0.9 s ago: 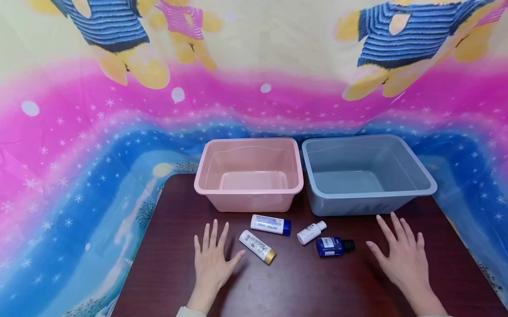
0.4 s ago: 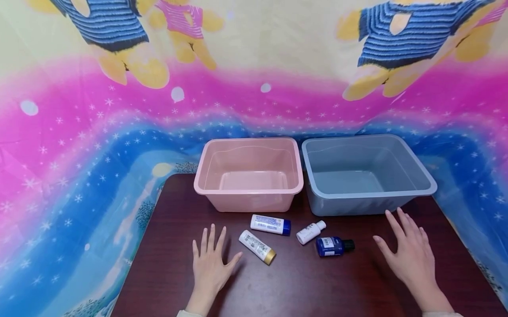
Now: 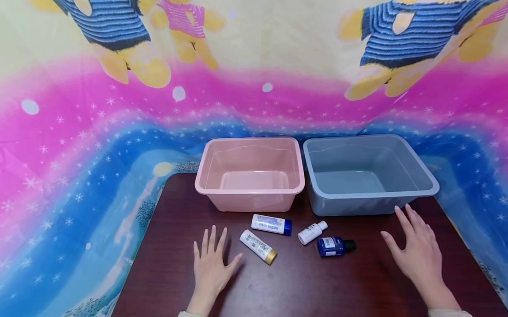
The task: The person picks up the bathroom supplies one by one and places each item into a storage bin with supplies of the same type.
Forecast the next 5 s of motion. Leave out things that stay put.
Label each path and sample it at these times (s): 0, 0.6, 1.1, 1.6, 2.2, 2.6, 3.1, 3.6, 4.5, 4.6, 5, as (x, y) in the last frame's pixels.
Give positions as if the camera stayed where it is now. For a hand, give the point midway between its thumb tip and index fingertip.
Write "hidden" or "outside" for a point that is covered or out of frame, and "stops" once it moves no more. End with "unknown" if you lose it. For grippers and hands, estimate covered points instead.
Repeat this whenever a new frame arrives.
right hand: (394, 220) (412, 212) (423, 204) (434, 196) (443, 187) (446, 184) (440, 183) (436, 179) (432, 183) stops

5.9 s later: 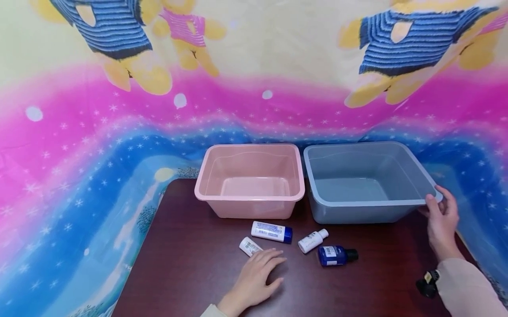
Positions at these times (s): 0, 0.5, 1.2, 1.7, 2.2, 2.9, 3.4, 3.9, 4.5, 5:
left hand: (287, 270) (297, 269) (316, 269) (326, 270) (336, 266) (343, 258) stops

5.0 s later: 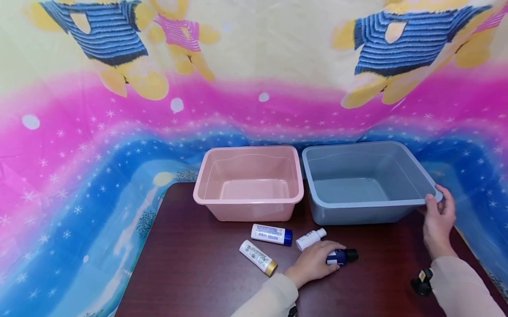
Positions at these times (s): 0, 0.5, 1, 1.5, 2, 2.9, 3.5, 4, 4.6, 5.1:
dark blue bottle with black cap: (337, 256) (338, 258) (335, 261) (338, 259) (343, 258) (349, 255) (347, 247) (347, 242) (349, 236) (351, 227)
left hand: (346, 258) (346, 259) (344, 262) (346, 261) (351, 261) (358, 259) (355, 249) (355, 243) (357, 237) (359, 228)

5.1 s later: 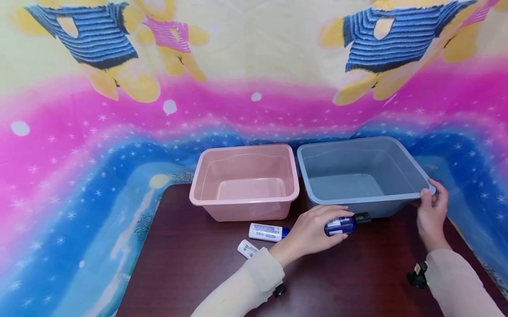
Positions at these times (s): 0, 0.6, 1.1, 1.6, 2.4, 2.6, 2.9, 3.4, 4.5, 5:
dark blue bottle with black cap: (345, 224) (345, 217) (348, 212) (352, 206) (351, 198) (350, 196) (349, 194) (349, 191) (346, 185) (341, 182)
left hand: (353, 224) (354, 219) (355, 213) (360, 208) (358, 200) (357, 198) (357, 195) (356, 192) (353, 187) (349, 183)

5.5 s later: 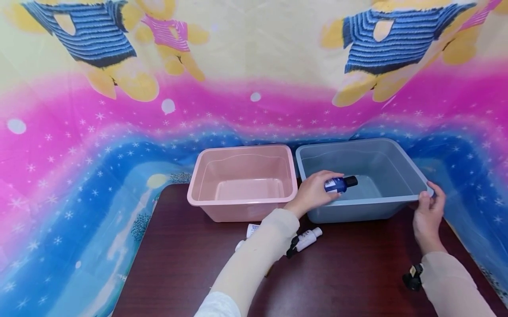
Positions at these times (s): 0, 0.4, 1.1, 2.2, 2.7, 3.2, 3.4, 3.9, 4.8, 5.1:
dark blue bottle with black cap: (339, 184) (338, 186) (336, 187) (330, 200) stops
left hand: (346, 185) (345, 187) (344, 187) (344, 184) (347, 184) (351, 190) (351, 193) (352, 203) (340, 220) (335, 222)

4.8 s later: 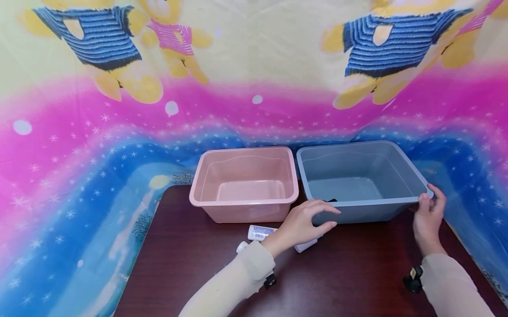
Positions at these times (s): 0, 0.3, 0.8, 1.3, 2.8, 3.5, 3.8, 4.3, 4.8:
left hand: (341, 220) (336, 222) (330, 229) (328, 235) (319, 238) stops

